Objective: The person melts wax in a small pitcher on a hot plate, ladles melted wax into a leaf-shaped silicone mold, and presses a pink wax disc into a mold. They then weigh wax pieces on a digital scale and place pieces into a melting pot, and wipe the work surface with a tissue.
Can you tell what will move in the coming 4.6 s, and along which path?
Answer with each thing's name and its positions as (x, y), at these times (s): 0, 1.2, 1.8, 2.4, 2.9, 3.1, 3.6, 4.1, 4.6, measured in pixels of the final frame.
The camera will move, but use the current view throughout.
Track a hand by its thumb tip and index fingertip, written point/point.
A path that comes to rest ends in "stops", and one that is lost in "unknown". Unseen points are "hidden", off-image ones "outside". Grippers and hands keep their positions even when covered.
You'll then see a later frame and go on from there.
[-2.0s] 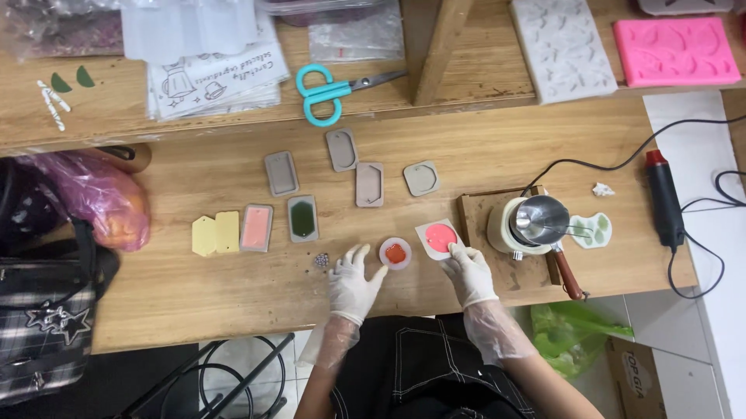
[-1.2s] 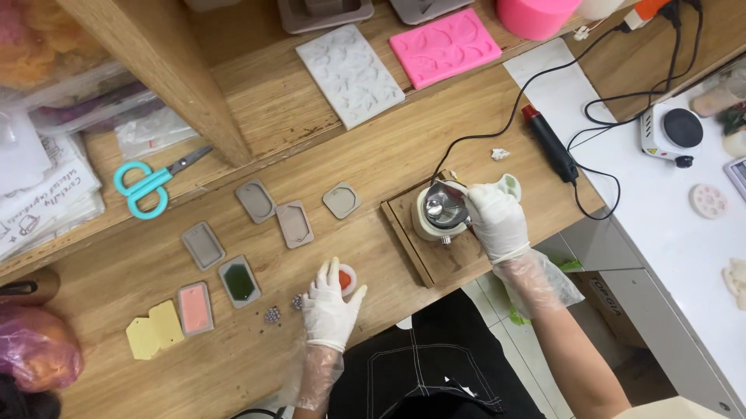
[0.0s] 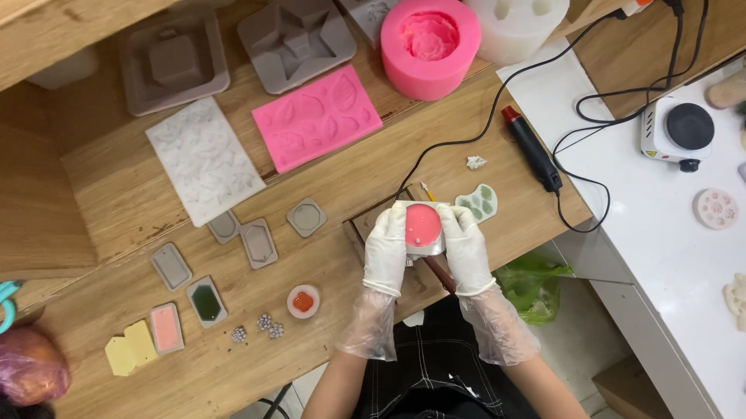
gray silicone mold with round cavity: (422, 229) (417, 220) (413, 222) (414, 223) (412, 224) (409, 227) (411, 225) (410, 225) (404, 214)
pink wax disc: (422, 225) (416, 219) (413, 220) (413, 221) (412, 222) (410, 224) (411, 222) (410, 222) (406, 228)
left hand: (398, 208)/(413, 215) (385, 203)/(409, 205) (382, 206)/(408, 207) (386, 207)/(405, 208) (387, 210)/(407, 211) (387, 210)/(404, 210) stops
right hand: (443, 208)/(436, 212) (435, 200)/(416, 203) (428, 202)/(410, 205) (426, 206)/(413, 206) (422, 208)/(409, 210) (417, 215)/(406, 214) (412, 217)/(405, 214) (411, 221)/(406, 217) (403, 221)/(401, 213)

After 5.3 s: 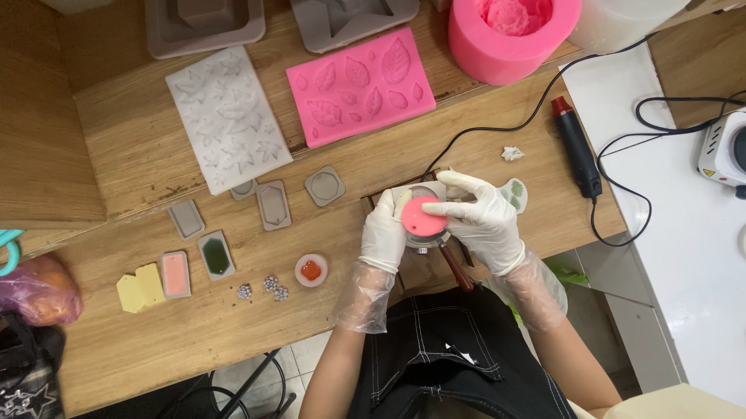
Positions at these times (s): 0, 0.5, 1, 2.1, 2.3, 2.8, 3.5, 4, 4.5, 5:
gray silicone mold with round cavity: (420, 196) (399, 198) (403, 199) (426, 237) (421, 224) outside hidden hidden hidden hidden
left hand: (407, 192)/(403, 200) (389, 192)/(380, 200) (396, 207)/(392, 195) (418, 238)/(401, 205) (380, 236)/(368, 212) (386, 278)/(391, 262) (607, 311)/(602, 294) outside outside outside
right hand: (439, 216)/(429, 203) (446, 222)/(431, 210) (439, 214)/(439, 185) (454, 227)/(454, 209) (469, 198)/(481, 167) (427, 128)/(467, 55) outside outside outside outside

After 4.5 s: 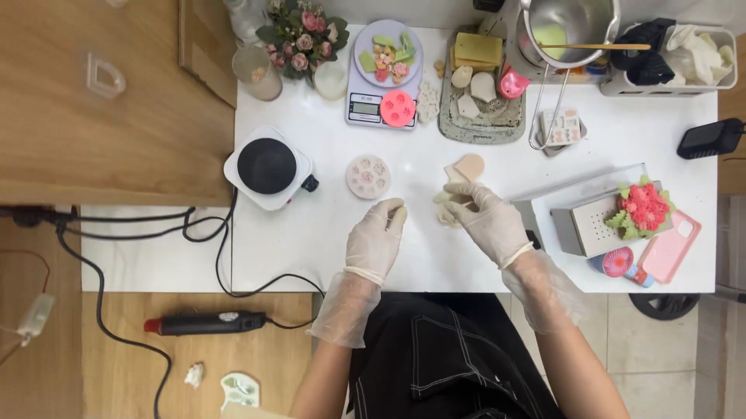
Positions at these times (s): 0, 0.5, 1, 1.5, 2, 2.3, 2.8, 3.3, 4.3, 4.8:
bunch of small coral-pink wax flowers: (384, 73) (384, 73) (394, 66) (386, 67) (385, 79) (409, 72) (389, 94) (389, 94) (384, 102) (383, 103)
left hand: (404, 208)/(399, 201) (405, 120)/(387, 110) (402, 89)/(386, 84) (393, 88)/(383, 88) (391, 106)/(386, 100) (393, 100)/(403, 98) (380, 103)/(390, 103) (382, 102)/(393, 104) (376, 109)/(390, 109) (376, 109)/(389, 109)
right hand: (448, 203)/(451, 188) (431, 121)/(435, 111) (417, 88)/(421, 69) (411, 88)/(417, 72) (423, 77)/(429, 64) (419, 100)/(427, 81) (409, 69)/(410, 54) (400, 62)/(402, 54) (406, 45)/(407, 36) (394, 49)/(396, 41)

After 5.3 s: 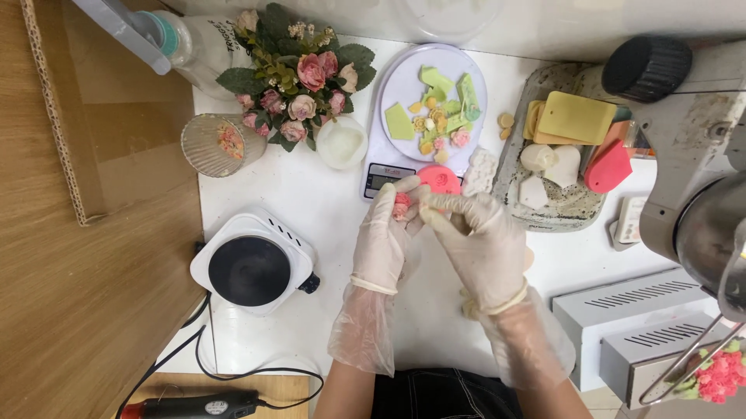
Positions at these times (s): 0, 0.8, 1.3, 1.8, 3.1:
bunch of small coral-pink wax flowers: (401, 206) (433, 319) (430, 400) outside hidden
left hand: (384, 190)/(412, 181) (420, 293)/(453, 284) (413, 357)/(453, 344) outside outside
right hand: (425, 215)/(432, 197) (449, 339)/(457, 325) outside outside outside

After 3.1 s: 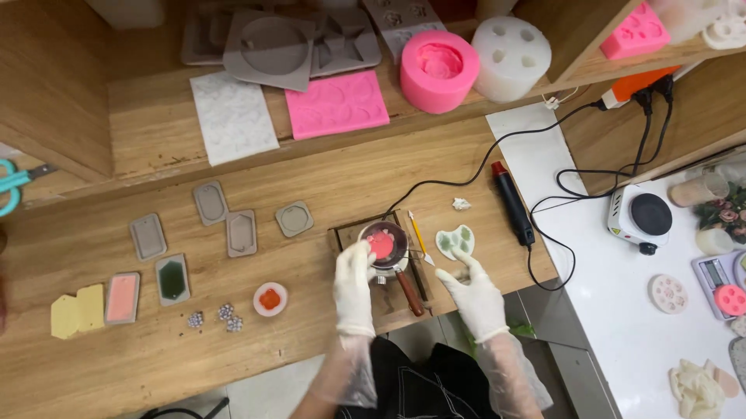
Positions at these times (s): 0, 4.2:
left hand: (359, 249)/(363, 243) (590, 243)/(587, 196)
right hand: (438, 275)/(456, 255) (620, 292)/(635, 276)

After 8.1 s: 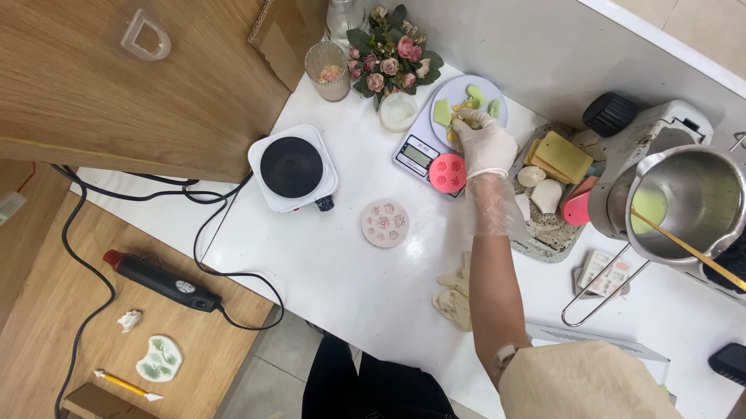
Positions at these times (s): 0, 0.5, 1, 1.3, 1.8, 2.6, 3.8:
bunch of pale pink wax pieces: (458, 120) hidden hidden hidden hidden outside outside
right hand: (457, 121)/(464, 112) (474, 116)/(483, 113) (528, 199)/(535, 197) (520, 185)/(532, 185) (497, 214)/(489, 220) outside outside

